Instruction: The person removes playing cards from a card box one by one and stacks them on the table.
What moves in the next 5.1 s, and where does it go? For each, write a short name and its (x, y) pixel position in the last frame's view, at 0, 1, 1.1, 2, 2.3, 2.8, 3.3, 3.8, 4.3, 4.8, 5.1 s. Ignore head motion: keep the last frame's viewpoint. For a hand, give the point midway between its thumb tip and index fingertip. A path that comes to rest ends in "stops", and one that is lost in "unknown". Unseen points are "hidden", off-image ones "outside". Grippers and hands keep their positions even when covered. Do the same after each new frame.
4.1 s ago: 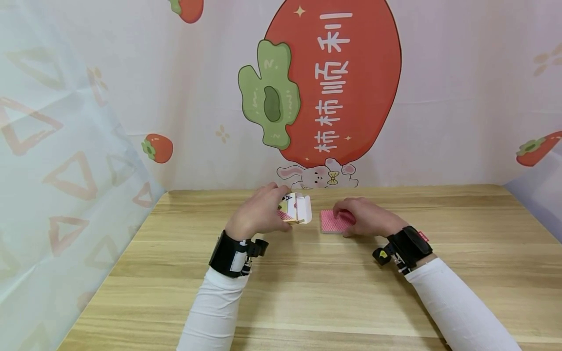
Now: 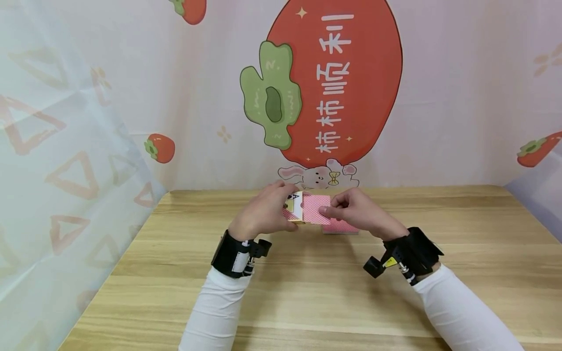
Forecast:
pink-backed playing card: (316, 209) (320, 213) (319, 213) (322, 213) (322, 213) (323, 213) (321, 215) (323, 212) (330, 206) (339, 197) (340, 204)
right hand: (323, 216) (308, 215) (308, 216) (313, 217) (313, 217) (316, 225) (314, 226) (316, 224) (325, 219) (337, 208) (337, 213)

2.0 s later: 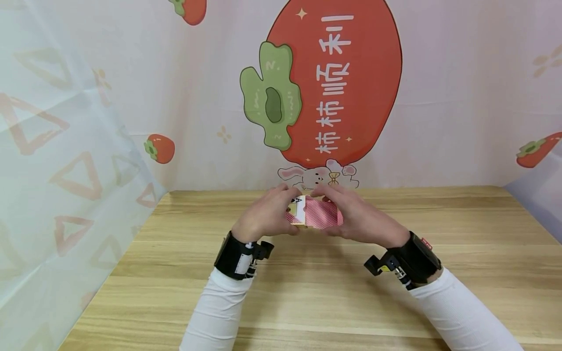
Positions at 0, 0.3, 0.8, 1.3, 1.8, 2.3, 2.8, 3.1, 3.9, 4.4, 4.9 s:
pink-backed playing card: (321, 214) (322, 213) (323, 214) (321, 215) (323, 213) (330, 207) (339, 198) (340, 205) (339, 212) (337, 216) (338, 218)
left hand: (297, 217) (296, 216) (296, 216) (296, 216) (295, 215) (292, 214) (287, 211) stops
right hand: (313, 217) (313, 218) (316, 226) (314, 226) (316, 225) (325, 220) (337, 208) (337, 213) (338, 221) (336, 224) (336, 226)

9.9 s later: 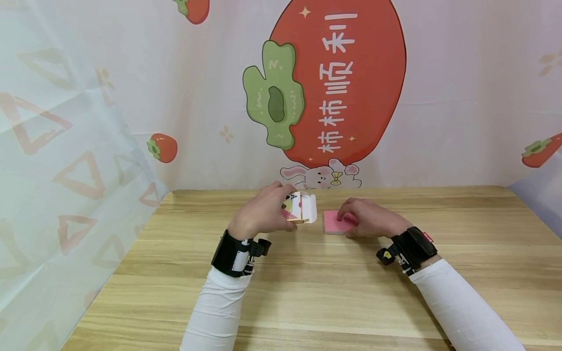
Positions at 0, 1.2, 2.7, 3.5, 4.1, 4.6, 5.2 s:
open playing card box: (295, 208) (296, 208) (296, 208) (296, 207) (299, 208) (303, 210) (308, 211)
left hand: (292, 213) (292, 212) (293, 212) (292, 212) (297, 213) (303, 215) (307, 217)
right hand: (338, 230) (338, 229) (336, 225) (336, 224) (322, 201) (311, 214) (314, 216)

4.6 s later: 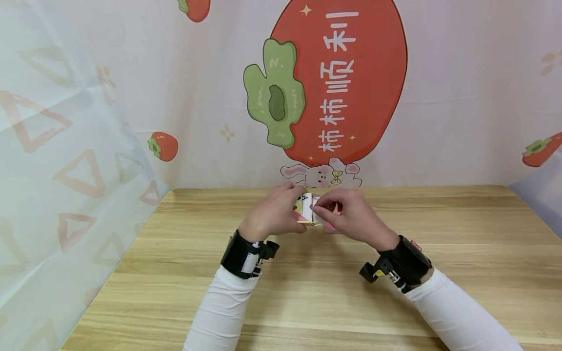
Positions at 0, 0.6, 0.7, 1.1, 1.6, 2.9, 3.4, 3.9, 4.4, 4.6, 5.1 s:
open playing card box: (304, 209) (309, 210) (310, 211) (308, 209) (303, 204) (295, 203) (300, 207) (302, 209) (296, 203) (293, 202) (287, 200)
pink-backed playing card: hidden hidden hidden (321, 206) (320, 205) (320, 203) (325, 209) (324, 212) (332, 204) (337, 199) (343, 197)
left hand: (303, 214) (308, 215) (309, 216) (307, 215) (304, 210) (295, 208) (300, 213) (301, 214) (292, 206) (287, 206) (282, 206)
right hand: (312, 213) (314, 215) (316, 216) (317, 217) (319, 210) (330, 193) (316, 219) (317, 223) (326, 214) (332, 208) (339, 206)

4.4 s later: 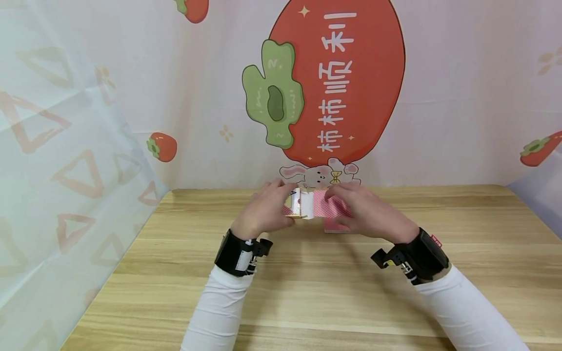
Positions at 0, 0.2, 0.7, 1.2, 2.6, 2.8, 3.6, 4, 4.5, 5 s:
pink-backed playing card: (331, 204) (336, 199) (342, 197) (343, 206) (340, 215) (339, 216) stops
right hand: (324, 214) (331, 208) (337, 206) (340, 214) (337, 222) (336, 223) stops

